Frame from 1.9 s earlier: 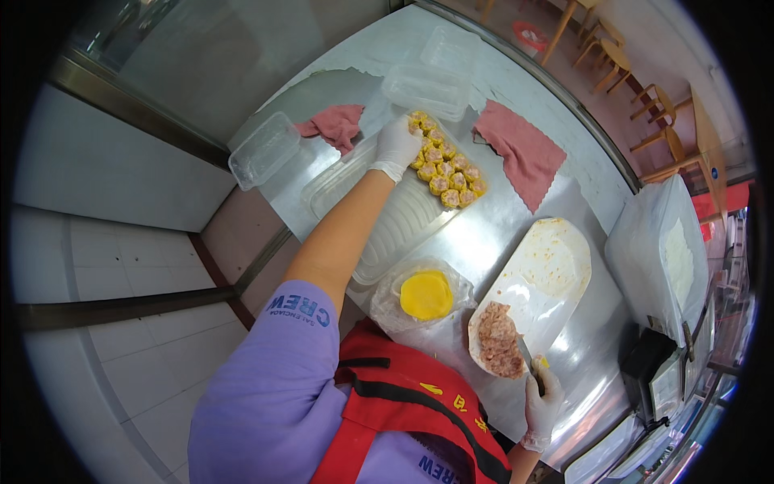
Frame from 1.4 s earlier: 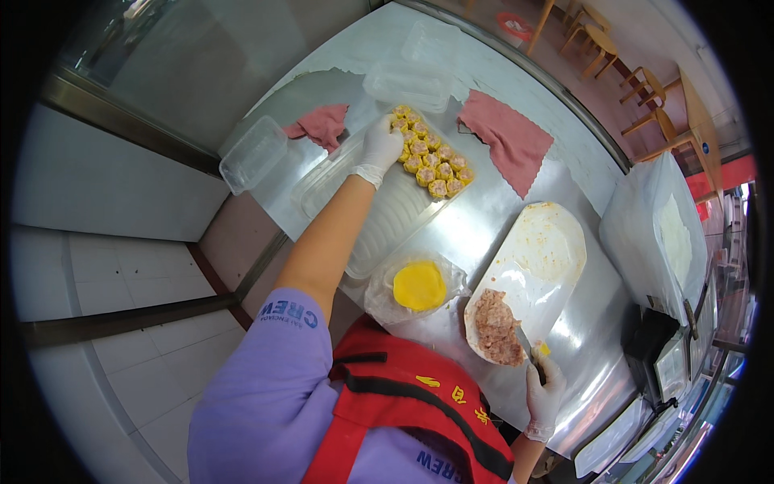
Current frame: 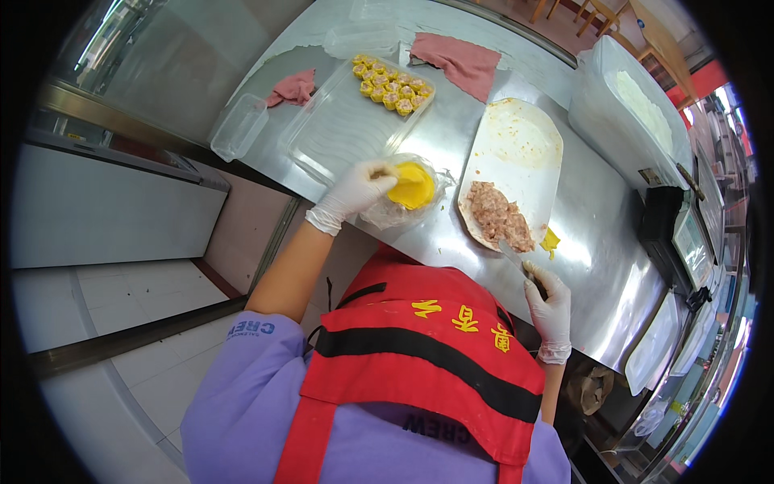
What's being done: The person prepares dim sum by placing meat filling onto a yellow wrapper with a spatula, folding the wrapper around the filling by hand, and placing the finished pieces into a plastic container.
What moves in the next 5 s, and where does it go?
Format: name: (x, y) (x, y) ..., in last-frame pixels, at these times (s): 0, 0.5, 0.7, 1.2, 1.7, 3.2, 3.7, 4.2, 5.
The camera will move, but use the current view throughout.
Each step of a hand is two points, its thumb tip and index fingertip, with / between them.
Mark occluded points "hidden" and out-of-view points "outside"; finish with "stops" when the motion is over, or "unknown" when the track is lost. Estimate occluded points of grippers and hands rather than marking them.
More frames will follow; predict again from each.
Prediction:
metal filling spatula: (520, 263) (519, 251) (523, 250) (482, 253) (494, 245) (499, 246) (503, 238) (523, 239) (507, 256)
round yellow dumpling wrapper: (409, 184) (433, 250) (458, 247) (464, 246) (465, 245) (461, 222) (466, 214) (464, 209) (478, 206)
left hand: (392, 181)/(393, 183) (438, 234)/(444, 232) (461, 234)/(466, 236) (467, 219)/(479, 224) (465, 218)/(474, 223) (457, 204)/(475, 208) (457, 193)/(476, 195) (454, 189)/(475, 195) (473, 182)/(489, 193)
right hand: (530, 282)/(529, 264) (530, 275)/(527, 258) (533, 277)/(531, 258) (496, 277)/(491, 259) (502, 259)/(498, 245) (515, 267)/(511, 252) (520, 261)/(516, 244) (530, 258)/(530, 244) (518, 270)/(509, 261)

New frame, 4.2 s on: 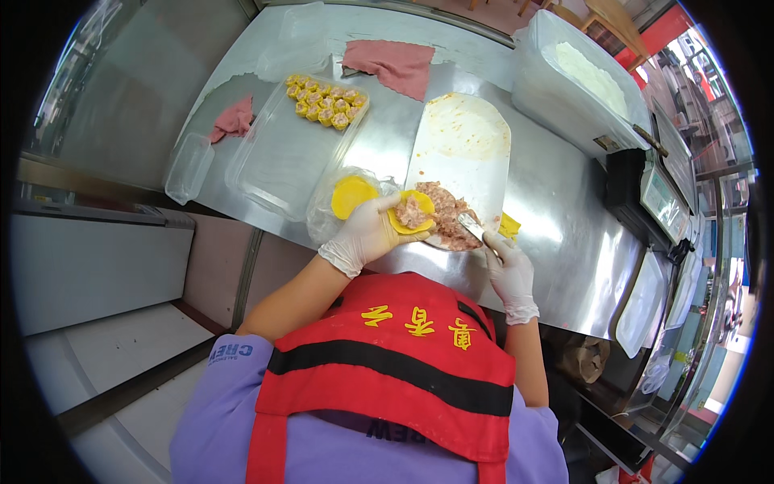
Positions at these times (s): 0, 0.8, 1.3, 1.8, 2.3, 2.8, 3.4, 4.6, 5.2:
metal filling spatula: (479, 231) (465, 251) (467, 257) (442, 259) (462, 252) (454, 253) (469, 243) (449, 249) (440, 246)
round yellow dumpling wrapper: (412, 213) (425, 207) (432, 223) (418, 234) (414, 232) (418, 225) (411, 224) (406, 223) (418, 227)
left hand: (398, 194)/(422, 196) (416, 184)/(436, 192) (423, 203)/(444, 206) (411, 219)/(430, 216) (402, 215)/(423, 213) (404, 205)/(428, 202) (396, 203)/(419, 204) (392, 202)/(416, 202) (403, 208)/(424, 206)
right hand: (489, 249)/(487, 235) (479, 263)/(469, 254) (476, 273)/(465, 260) (465, 285)/(455, 267) (476, 276)/(471, 257) (465, 272)/(456, 257) (481, 262)/(475, 248) (461, 265)/(447, 251) (461, 269)/(450, 248)

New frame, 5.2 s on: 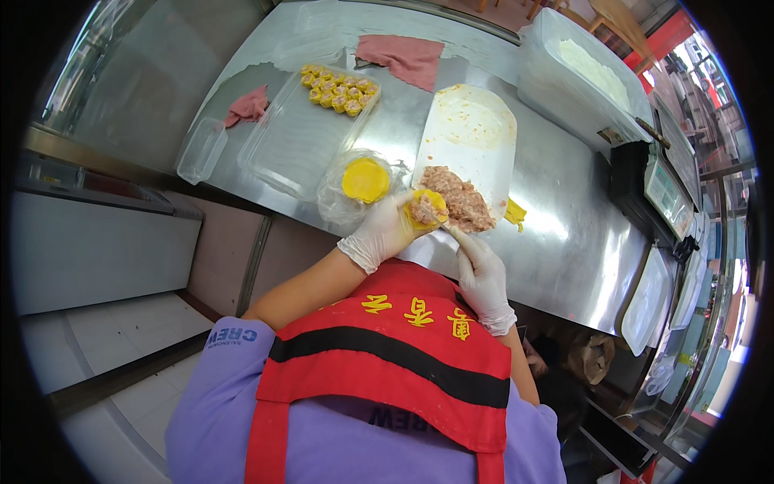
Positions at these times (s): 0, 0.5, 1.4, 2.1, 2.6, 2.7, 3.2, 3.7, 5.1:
metal filling spatula: (449, 226) (455, 235) (460, 239) (475, 234) (452, 223) (447, 219) (433, 230) (436, 221) (443, 237)
round yellow dumpling wrapper: (427, 209) (425, 207) (425, 224) (429, 227) (428, 216) (430, 213) (425, 210) (420, 211) (425, 221)
left hand: (412, 190)/(433, 189) (421, 198)/(433, 191) (423, 207)/(436, 210) (425, 206)/(444, 210) (417, 195)/(440, 194) (417, 194)/(439, 193) (408, 191)/(430, 189) (406, 193)/(426, 192) (414, 196)/(435, 200)
right hand: (469, 250)/(458, 228) (472, 254)/(465, 236) (480, 258)/(471, 241) (495, 254)/(487, 237) (474, 251)/(468, 232) (465, 252)/(459, 233) (457, 256)/(448, 238) (463, 251)/(454, 231) (476, 257)/(464, 242)

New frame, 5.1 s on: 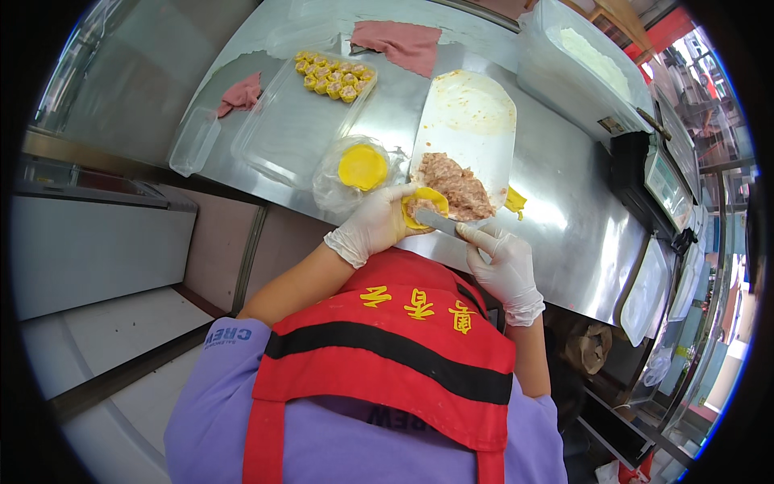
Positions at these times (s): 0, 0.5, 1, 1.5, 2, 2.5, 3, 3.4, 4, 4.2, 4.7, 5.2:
metal filling spatula: (444, 225) (444, 224) (478, 218) (431, 246) (461, 219) (472, 221) (482, 215) (472, 237) (479, 225) (466, 229) (465, 198) hidden
round yellow dumpling wrapper: (424, 208) (420, 208) (415, 202) (435, 209) (431, 200) (423, 198) (429, 206) (410, 215) (419, 225) (409, 219) (394, 199) (377, 179)
left hand: (413, 183)/(435, 187) (408, 188)/(429, 193) (411, 189)/(425, 187) (429, 196)/(445, 194) (428, 196)/(438, 183) (422, 220)/(435, 181) (421, 220)/(441, 189) (394, 184)/(429, 199) (406, 205)/(428, 206) (398, 202)/(407, 213) (379, 170)/(406, 173) (367, 157)/(393, 163)
right hand: (478, 245)/(465, 230) (475, 243)/(462, 229) (496, 248)/(490, 227) (452, 238)/(450, 232) (470, 241)/(478, 217) (487, 242)/(483, 236) (494, 244)/(489, 233) (474, 260)/(475, 251) (492, 255)/(492, 240) (482, 260)/(478, 248) (471, 228)/(470, 213) (562, 299)/(543, 314)

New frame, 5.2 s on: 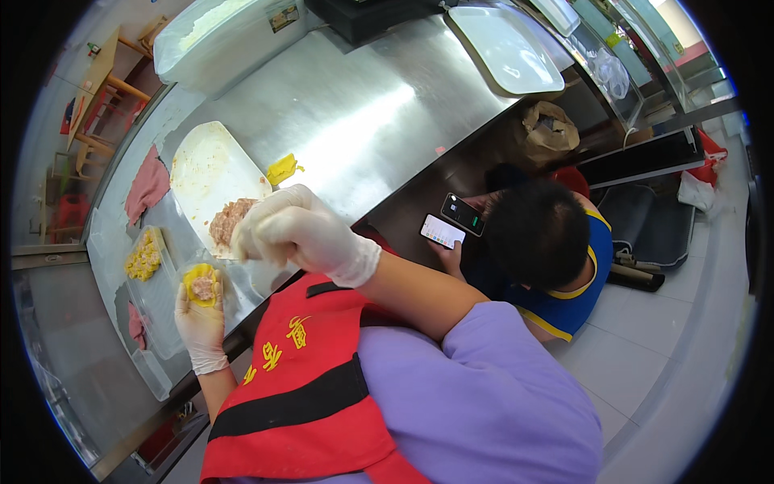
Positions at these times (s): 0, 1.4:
round yellow dumpling wrapper: (202, 287) (191, 332)
left hand: (182, 287)/(197, 268) (173, 333)/(182, 316)
right hand: (261, 241)/(281, 262) (360, 257)/(356, 253)

